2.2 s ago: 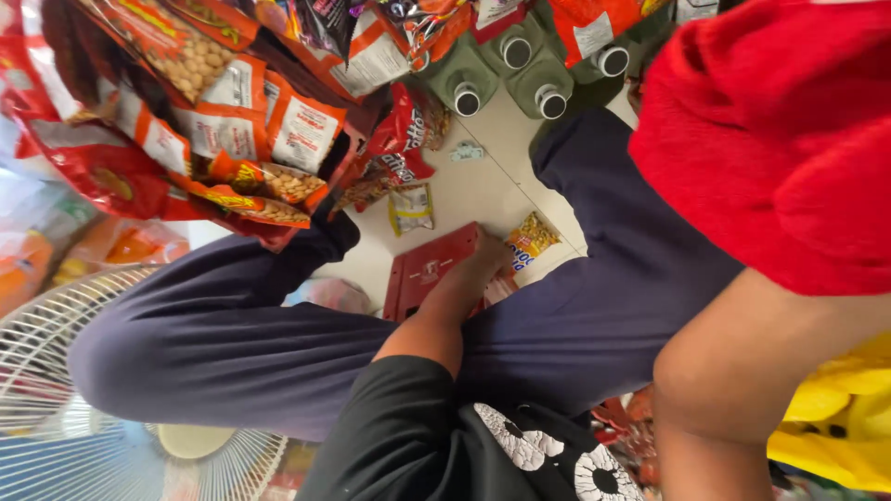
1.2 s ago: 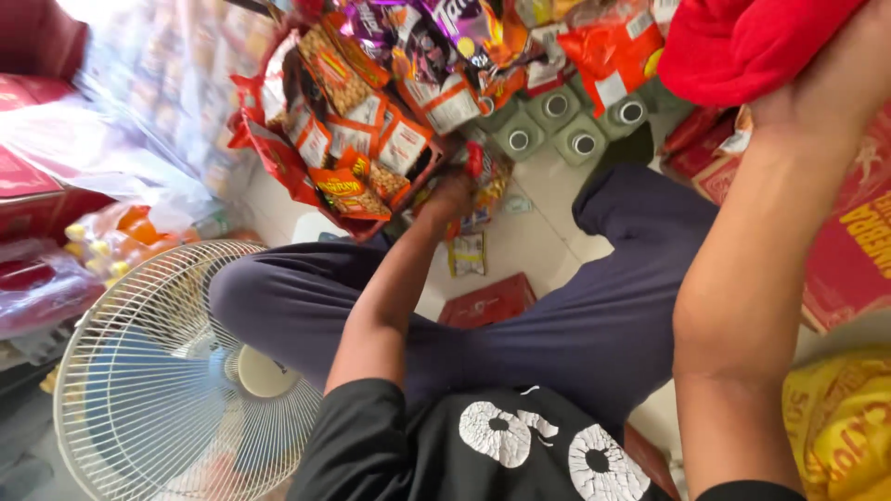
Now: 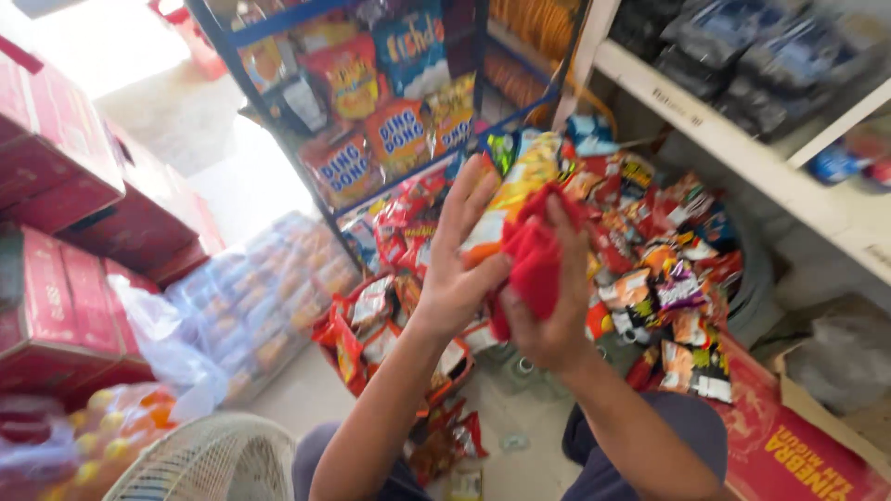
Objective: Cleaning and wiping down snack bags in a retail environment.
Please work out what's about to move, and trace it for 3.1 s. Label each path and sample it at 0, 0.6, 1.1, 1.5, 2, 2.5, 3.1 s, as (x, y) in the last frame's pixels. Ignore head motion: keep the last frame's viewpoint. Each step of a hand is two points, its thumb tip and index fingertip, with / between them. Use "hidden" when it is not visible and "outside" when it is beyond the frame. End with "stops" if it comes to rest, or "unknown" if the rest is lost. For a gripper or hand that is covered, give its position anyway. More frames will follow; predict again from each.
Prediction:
orange and yellow Ding Dong snack bag: (512, 199) (454, 240) (455, 299) (425, 240) (470, 322) (474, 221) (485, 234)
red cloth: (536, 260) (532, 184) (505, 202) (452, 250) (522, 260) (498, 306) (451, 331)
left hand: (510, 257)/(492, 189) (466, 299)/(437, 208) (460, 345)/(445, 255) (445, 297)/(420, 218) (464, 358)/(474, 273) (429, 235)/(437, 201) (468, 267)/(473, 226)
right hand: (508, 283)/(538, 222) (510, 213)/(503, 160) (498, 193)/(487, 111) (452, 342)/(486, 245) (511, 295)/(517, 236) (488, 318)/(521, 296) (451, 419)/(482, 331)

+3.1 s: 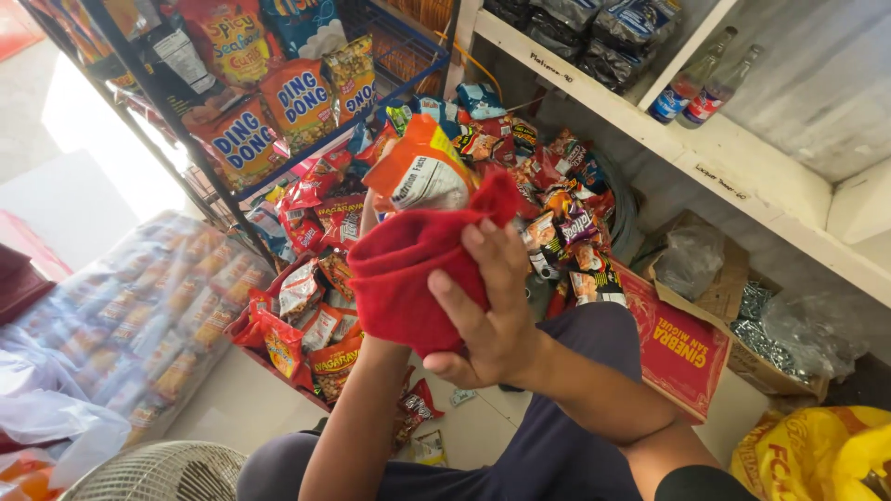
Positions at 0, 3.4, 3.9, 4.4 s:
orange and yellow Ding Dong snack bag: (422, 178) hidden hidden (391, 196)
red cloth: (422, 271) hidden hidden (472, 237)
left hand: (413, 213)/(405, 174) (488, 239)/(481, 237) unknown

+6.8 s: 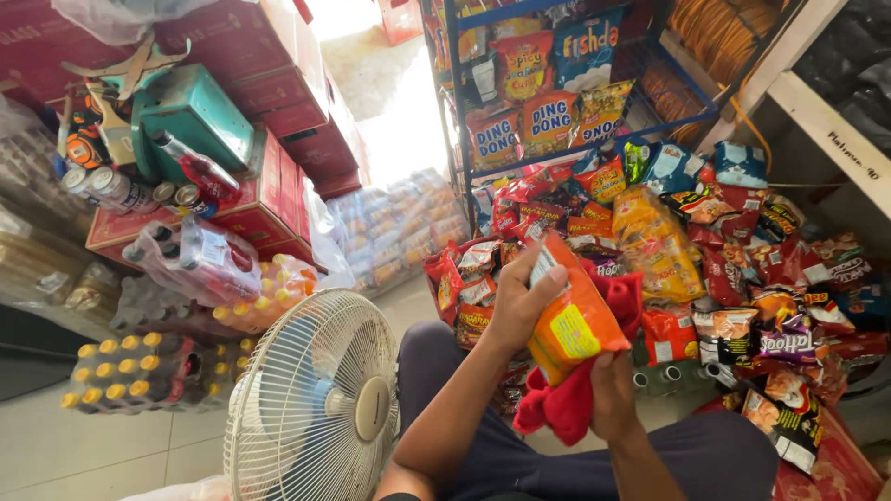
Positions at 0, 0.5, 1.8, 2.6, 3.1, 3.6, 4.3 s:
orange and yellow Ding Dong snack bag: (571, 317) (585, 336) (575, 326) (590, 326) (538, 296) (553, 303) (602, 349)
red cloth: (582, 376) (603, 374) (594, 386) (596, 379) (588, 357) (795, 247) (673, 314)
left hand: (562, 270)/(572, 270) (591, 298)/(594, 298) (582, 374)/(570, 286) (589, 339)/(585, 280) (533, 281)/(535, 263) (544, 283)/(551, 267) (590, 351)/(596, 309)
right hand: (612, 349)/(588, 307) (636, 325)/(609, 309) (581, 405)/(598, 344) (619, 336)/(614, 307) (618, 326)/(625, 317) (840, 311)/(832, 244) (681, 375)/(672, 319)

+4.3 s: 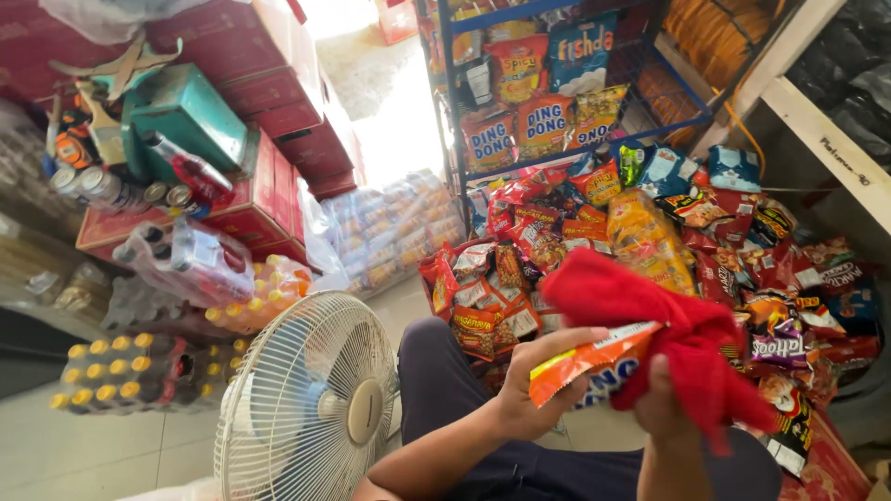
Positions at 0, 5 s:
orange and yellow Ding Dong snack bag: (596, 370) (571, 361)
red cloth: (668, 334) (640, 372)
left hand: (584, 372)/(591, 329) (549, 326)/(575, 319)
right hand: (675, 397)/(667, 339) (684, 460)/(647, 403)

